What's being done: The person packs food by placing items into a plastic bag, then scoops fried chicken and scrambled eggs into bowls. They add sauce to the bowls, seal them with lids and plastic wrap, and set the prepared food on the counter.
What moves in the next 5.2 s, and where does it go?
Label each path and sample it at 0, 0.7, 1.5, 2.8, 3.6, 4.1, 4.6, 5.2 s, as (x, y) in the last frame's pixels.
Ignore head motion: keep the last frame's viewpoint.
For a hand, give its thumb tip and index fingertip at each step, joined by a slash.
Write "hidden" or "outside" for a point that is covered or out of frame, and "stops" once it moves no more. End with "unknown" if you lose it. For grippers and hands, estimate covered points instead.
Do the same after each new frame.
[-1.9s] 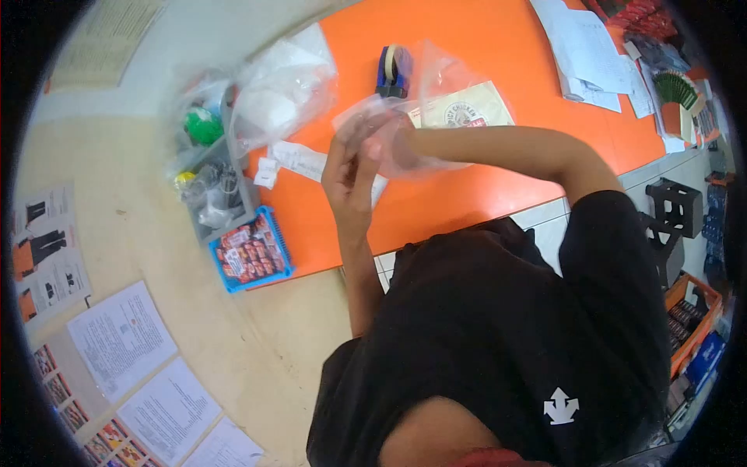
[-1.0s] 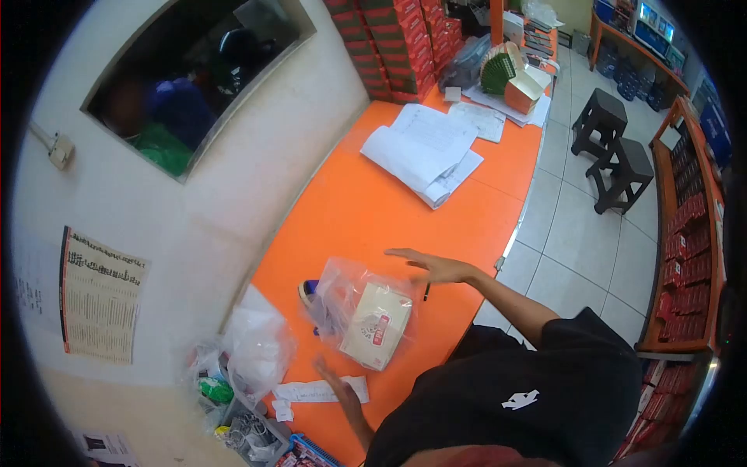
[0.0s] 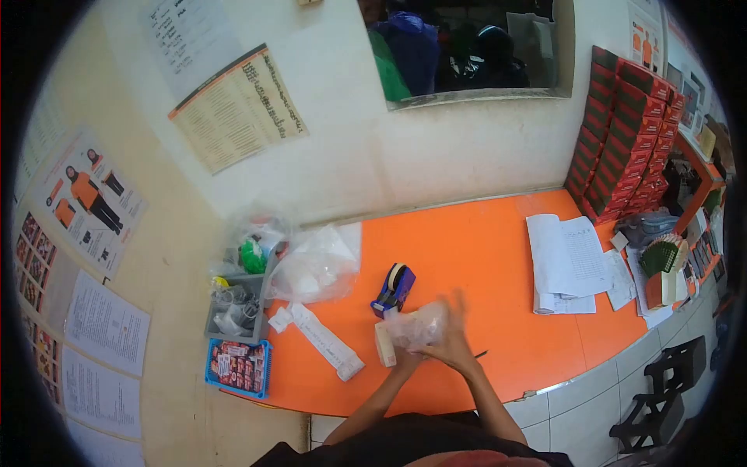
red and cream food box: (403, 340) (417, 339) (389, 376) (304, 381) stops
clear plastic bag: (416, 329) (423, 357) (386, 360) (304, 378) (302, 379) (293, 379) stops
left hand: (428, 322)/(416, 305) (436, 358)/(445, 356) (351, 338)/(347, 324) (294, 376)/(291, 375) (287, 380)/(276, 369) (283, 374)/(283, 366) (281, 373)/(281, 369) (284, 374)/(284, 372)
right hand: (415, 332)/(433, 308) (468, 316)/(454, 307) (395, 353)/(370, 363) (250, 318)/(251, 318) (310, 370)/(293, 362) (298, 384)/(289, 375) (288, 375)/(288, 361) (288, 376)/(288, 361)

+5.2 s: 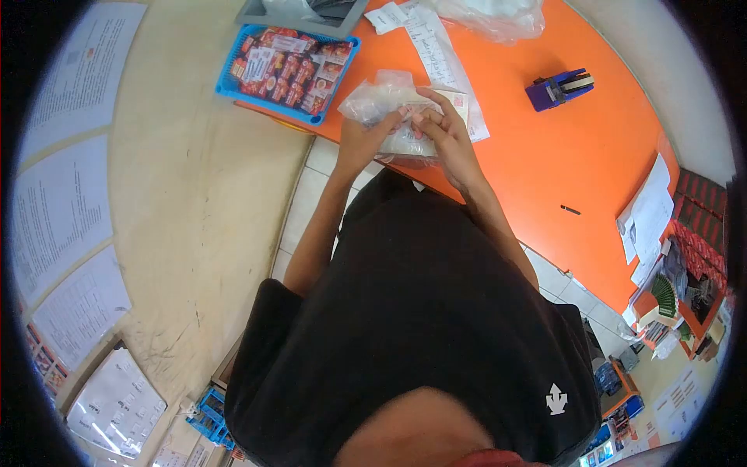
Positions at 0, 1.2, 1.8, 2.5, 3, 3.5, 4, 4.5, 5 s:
red and cream food box: (416, 123) (411, 126) (412, 126) (603, 168) (623, 171) (623, 171) (623, 171) (623, 171) (613, 164)
clear plastic bag: (397, 114) (401, 128) (390, 127) (610, 170) (628, 169) (628, 169) (628, 169) (628, 169) (613, 152)
long paper receipt: (440, 62) (440, 62) (440, 62) (446, 136) (468, 151) (468, 151) (468, 151) (586, 184) (580, 146)
blue tape dispenser: (559, 90) (559, 90) (559, 90) (559, 90) (563, 89) (565, 79) (574, 78) stops
left hand: (403, 110)/(396, 104) (403, 121)/(396, 114) (349, 78)/(344, 50) (420, 179)/(455, 137) (511, 124)/(511, 100) (554, 109)/(544, 80) (506, 81)/(502, 77) (606, 116)/(607, 117) (599, 111)/(594, 110)
right hand: (416, 118)/(417, 91) (444, 108)/(443, 108) (397, 126)/(404, 101) (641, 168)/(644, 168) (564, 92)/(557, 97) (519, 215)/(512, 222) (532, 201)/(529, 204) (597, 245)/(597, 247) (630, 207)/(622, 208)

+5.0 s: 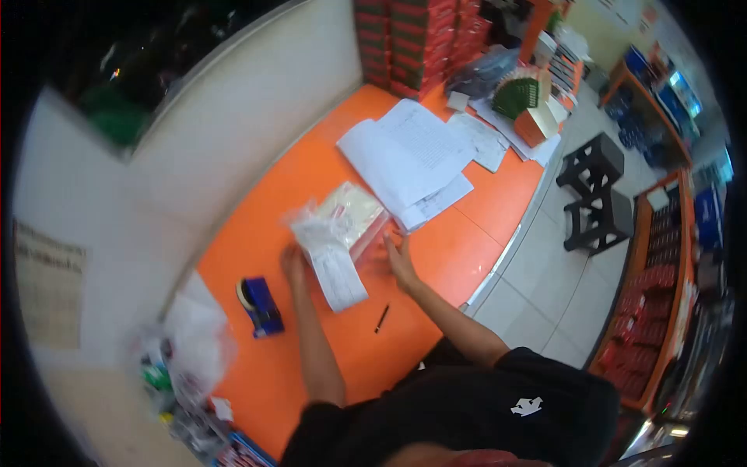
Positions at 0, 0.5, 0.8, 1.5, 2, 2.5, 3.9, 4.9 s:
red and cream food box: (353, 222) (249, 189) (249, 189) (249, 189) (249, 189) (249, 189) hidden hidden
clear plastic bag: (338, 222) (236, 191) (236, 191) (236, 191) (236, 191) (236, 191) hidden hidden
left hand: (294, 246)/(297, 245) (335, 252)/(321, 243) (666, 185)/(666, 194) (717, 185)/(715, 188) (694, 130)/(690, 130) (635, 51)/(636, 53) (685, 140)/(683, 134) (689, 274)/(686, 277)
right hand: (378, 236)/(389, 231) (390, 190)/(365, 193) (601, 234)/(595, 234) (651, 233)/(648, 232) (620, 147)/(617, 147) (555, 39)/(555, 34) (593, 132)/(592, 131) (703, 320)/(703, 324)

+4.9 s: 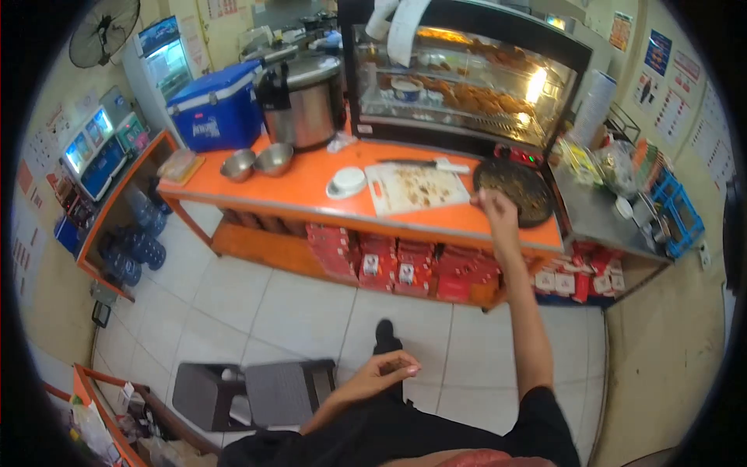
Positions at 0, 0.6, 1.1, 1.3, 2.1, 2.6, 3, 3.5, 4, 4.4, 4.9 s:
white order slip: (406, 29) (332, 97) (369, 98) (364, 95) (337, 72) (350, 65) (354, 57) (329, 138) (317, 141) (307, 133) (373, 65)
blue paper bowl with white divider: hidden (403, 62) (403, 62) (403, 62) (396, 62) (399, 64) (392, 73) (333, 157) (314, 163) stops
blue paper bowl with divider and chicken: (406, 90) (406, 90) (406, 90) (406, 90) (406, 90) (406, 90) (406, 90) (406, 90) (399, 97) (350, 154) (353, 148)
left hand: (414, 369)/(418, 368) (336, 165)/(334, 169) (348, 146)/(340, 143) (344, 141)/(350, 144) (350, 108)/(354, 114) (373, 79)/(378, 84) (370, 74)/(375, 83) (320, 159)/(323, 164) (304, 166)/(304, 172) (302, 160)/(300, 167) (350, 100)/(350, 91)
right hand: (482, 195)/(482, 187) (354, 145)/(354, 140) (376, 85)/(373, 79) (400, 83)/(402, 82) (406, 53)/(404, 61) (409, 54)/(407, 60) (403, 73)/(402, 78) (374, 126)/(377, 130) (409, 104)/(408, 108) (366, 157)/(365, 160) (459, 146)/(456, 148)

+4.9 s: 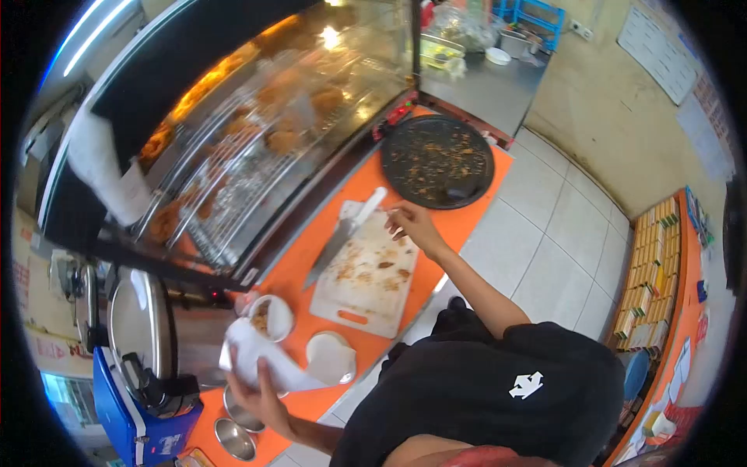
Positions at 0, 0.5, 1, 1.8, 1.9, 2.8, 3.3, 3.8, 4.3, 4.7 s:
white order slip: (266, 360) (518, 194) (497, 124) (549, 109) (557, 121) (441, 284) (368, 330) (358, 383) (352, 398) (331, 385)
left hand: (262, 358)/(237, 344) (518, 174)/(504, 156) (485, 119)/(486, 112) (531, 101)/(529, 100) (543, 115)/(545, 115) (426, 297)/(424, 304) (349, 320)/(337, 321) (359, 351)/(350, 350) (365, 395)/(342, 366) (316, 377)/(305, 374)
right hand: (393, 209)/(388, 213) (542, 163)/(538, 163) (468, 60)/(468, 56) (509, 74)/(497, 78) (521, 85)/(504, 92) (378, 248)/(353, 283) (309, 297)/(298, 296) (317, 267)/(290, 271) (258, 133)/(268, 122) (231, 96)/(228, 109)

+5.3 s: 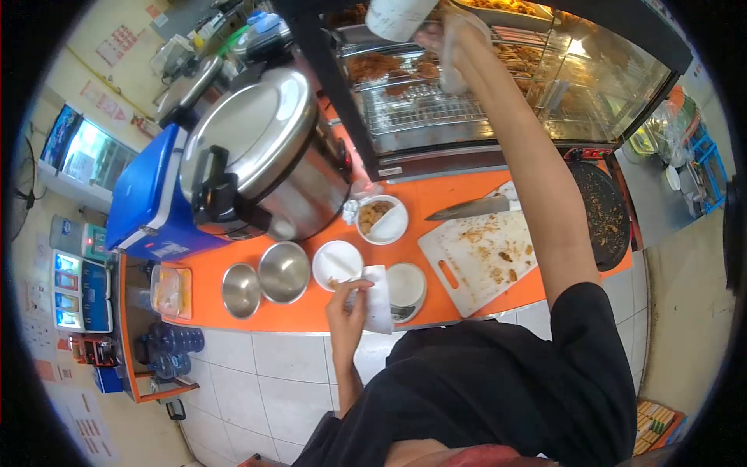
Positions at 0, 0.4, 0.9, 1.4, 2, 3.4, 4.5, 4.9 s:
white order slip: (375, 299) (345, 316) (304, 327) (339, 325) (372, 319) (396, 310) (346, 339) (339, 335)
blue paper bowl with white divider: (337, 265) (337, 265) (337, 265) (337, 265) (367, 277) (406, 269) stops
metal tray of fried chicken pieces: (430, 16) (421, 56) (511, 198) (518, 240) (498, 227) stops
left hand: (361, 287)/(367, 283) (326, 308)/(336, 304) (301, 324)/(301, 314) (321, 293)/(323, 294) (347, 289)/(348, 284) (380, 276)/(382, 276) (342, 325)/(342, 320) (337, 321)/(339, 314)
right hand: (447, 8)/(436, 19) (469, 54)/(462, 67) (576, 231)/(570, 207) (543, 278)/(539, 269) (471, 289)/(477, 286) (481, 239)/(490, 212) (494, 231)/(496, 215) (477, 238)/(484, 223)

